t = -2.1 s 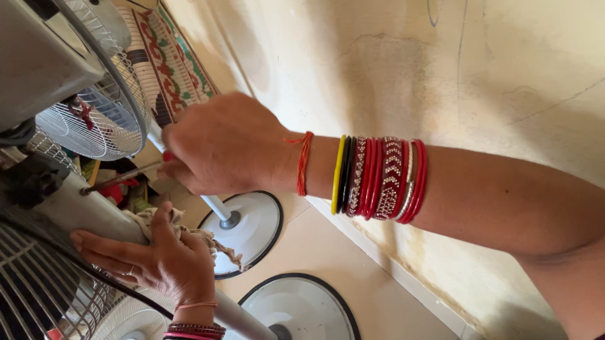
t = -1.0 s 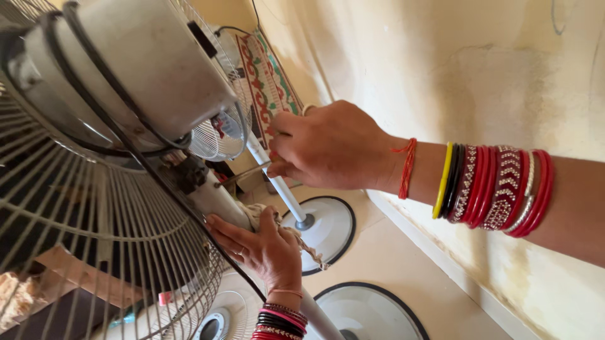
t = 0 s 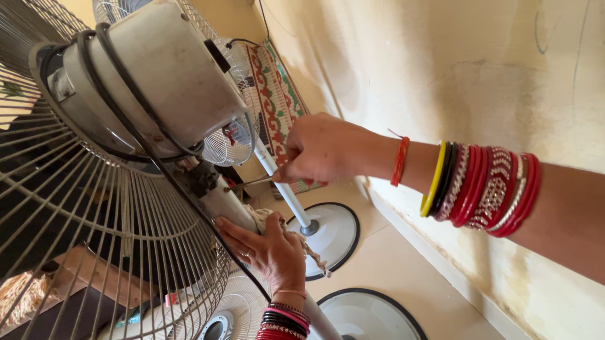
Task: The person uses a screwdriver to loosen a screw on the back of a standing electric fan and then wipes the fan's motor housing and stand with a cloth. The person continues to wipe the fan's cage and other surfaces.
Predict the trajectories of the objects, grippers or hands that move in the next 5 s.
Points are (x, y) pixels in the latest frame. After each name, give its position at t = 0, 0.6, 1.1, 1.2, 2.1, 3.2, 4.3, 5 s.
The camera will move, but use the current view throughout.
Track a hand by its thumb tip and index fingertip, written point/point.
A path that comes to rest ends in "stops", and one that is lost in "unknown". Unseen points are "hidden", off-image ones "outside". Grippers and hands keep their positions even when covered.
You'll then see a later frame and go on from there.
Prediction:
red and yellow screwdriver: (276, 177) (269, 174) (268, 158) (274, 158) (278, 169) (255, 196) (277, 189) (263, 194)
beige cloth rag: (285, 229) (284, 229) (280, 226) (283, 227) (278, 227) (288, 242) (275, 234) (275, 240)
left hand: (280, 227)/(277, 215) (281, 224)/(276, 214) (281, 225)/(279, 216) (280, 228)/(277, 218) (280, 229)/(280, 221) (279, 232)/(276, 230) (274, 233)/(271, 229) (269, 233)/(266, 228)
right hand: (281, 179)/(302, 179) (294, 167)/(287, 162) (261, 143)/(286, 133) (268, 145)/(298, 140) (282, 184)/(303, 168) (287, 206)/(288, 203) (293, 194)/(286, 174) (274, 209)/(272, 187)

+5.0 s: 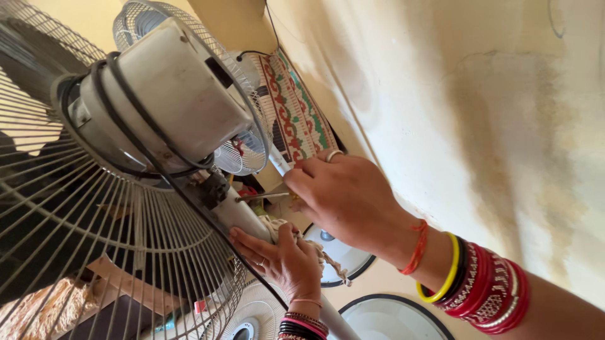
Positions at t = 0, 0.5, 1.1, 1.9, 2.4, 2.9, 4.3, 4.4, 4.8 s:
red and yellow screwdriver: (289, 195) (292, 205) (352, 187) (330, 234) (325, 231) (320, 248) (326, 186) (322, 167) (303, 131)
beige cloth rag: (301, 241) (299, 241) (301, 245) (309, 254) (320, 214) (318, 210) (340, 145) (335, 122) (309, 83)
left hand: (296, 234)/(292, 229) (294, 235)/(290, 232) (284, 231)/(286, 233) (291, 245)/(291, 239) (322, 248)/(314, 218) (309, 217)/(314, 216) (147, 67)/(104, 52) (130, 50)/(107, 68) (142, 36)/(155, 64)
right hand: (300, 210)/(298, 188) (293, 209)/(304, 205) (346, 189)/(351, 183) (327, 222)/(321, 242) (332, 216)/(319, 237) (323, 233)/(317, 239) (317, 202)/(331, 183) (315, 181)/(329, 164) (296, 147)/(311, 124)

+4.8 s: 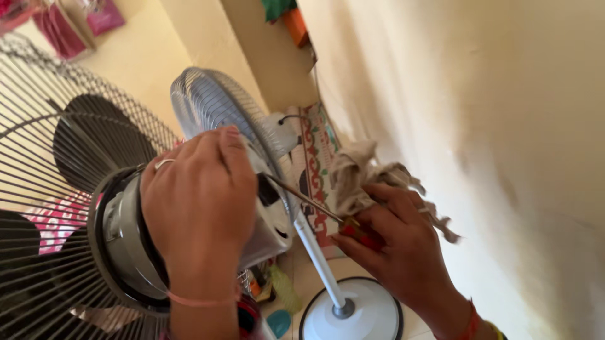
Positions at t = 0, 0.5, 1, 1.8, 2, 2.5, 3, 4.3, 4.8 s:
red and yellow screwdriver: (350, 228) (352, 216) (348, 207) (335, 165) (338, 167) (379, 218) (353, 236) (344, 185) (335, 183)
beige cloth rag: (364, 181) (357, 167) (358, 155) (337, 123) (329, 144) (385, 262) (398, 301) (365, 248) (360, 248)
left hand: (224, 135)/(227, 150) (210, 123)/(226, 124) (204, 138)/(228, 136) (213, 150)/(225, 136) (214, 152)/(225, 136) (220, 158)/(207, 126) (318, 200)/(323, 165) unknown
right hand: (341, 243)/(359, 222) (345, 232)/(361, 212) (343, 221)/(354, 193) (337, 185)/(349, 155) (332, 187)/(344, 158) (373, 238)/(381, 217) (421, 251)/(397, 214) (364, 180)/(347, 173) (356, 179)/(339, 171)

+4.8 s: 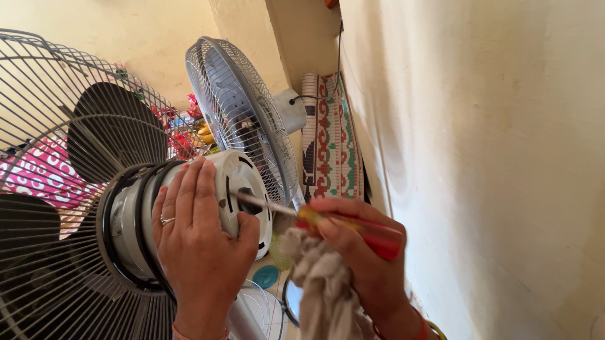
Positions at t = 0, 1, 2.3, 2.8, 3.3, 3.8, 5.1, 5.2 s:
red and yellow screwdriver: (313, 218) (313, 210) (338, 199) (308, 185) (308, 184) (305, 182) (303, 185) (308, 192)
beige cloth rag: (323, 283) (327, 284) (338, 273) (317, 263) (317, 266) (315, 268) (311, 270) (315, 279)
left hand: (238, 210)/(203, 163) (235, 212)/(202, 165) (227, 210)/(198, 165) (204, 165)/(220, 149) stops
right hand: (331, 222)/(320, 205) (330, 218)/(320, 199) (357, 203)/(343, 187) (328, 185)/(317, 177) (325, 180)/(313, 173) (323, 178)/(311, 171) (322, 185)/(312, 177) (325, 195)/(316, 185)

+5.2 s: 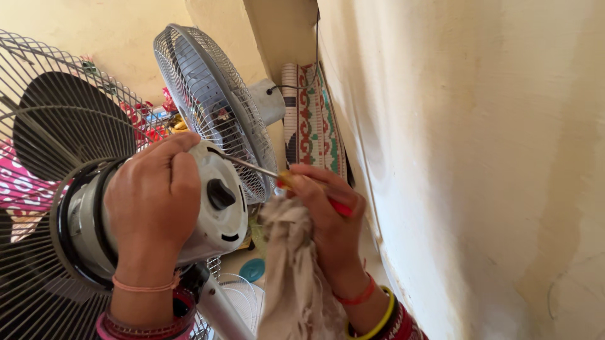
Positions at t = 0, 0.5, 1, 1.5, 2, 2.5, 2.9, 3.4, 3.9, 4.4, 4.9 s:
red and yellow screwdriver: (286, 180) (313, 207) (308, 192) (306, 195) (305, 204) (304, 205) (305, 202) (334, 240) (325, 236) stops
beige cloth rag: (293, 269) (316, 288) (314, 278) (312, 281) (314, 286) (316, 288) (315, 286) (348, 303) (338, 305) (338, 308) (342, 309)
left hand: (178, 154)/(193, 141) (265, 229)/(186, 157) (258, 231)/(190, 156) (254, 233)/(188, 157) (253, 233)/(187, 157) (252, 234)/(187, 158) (253, 233)/(189, 158) (259, 232)/(195, 154) stops
right hand: (304, 183)/(295, 174) (332, 209)/(321, 199) (324, 194)/(315, 186) (320, 198)/(313, 189) (319, 200)/(309, 194) (317, 203)/(309, 196) (319, 206)/(312, 199) (359, 238)/(341, 230) (346, 241)/(336, 227) stops

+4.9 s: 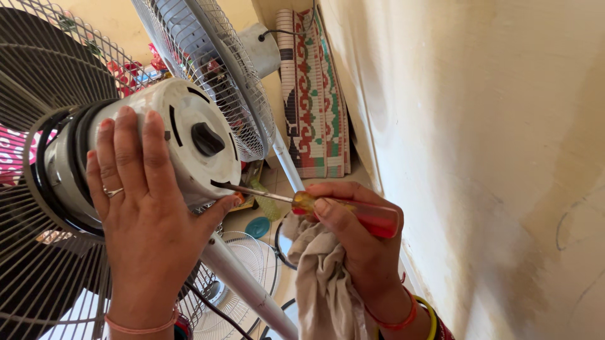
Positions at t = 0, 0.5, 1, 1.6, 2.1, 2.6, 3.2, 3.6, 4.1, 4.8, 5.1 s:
red and yellow screwdriver: (306, 203) (308, 204) (300, 202) (335, 236) (154, 255) (117, 137) (115, 140) (102, 131) (110, 127) (77, 148) (90, 133)
beige cloth rag: (324, 278) (325, 279) (317, 279) (354, 299) (277, 264) (194, 224) (214, 190) (199, 212) (170, 216) (276, 251) (260, 190)
right hand: (325, 204)/(314, 189) (323, 203)/(313, 191) (317, 205)/(309, 191) (340, 248)/(331, 224) (263, 135)/(286, 127) (180, 150)/(184, 138) (164, 228)/(199, 182) (172, 102)/(206, 87) (159, 164)/(176, 116) (248, 224)/(234, 177) (249, 162)/(248, 131)

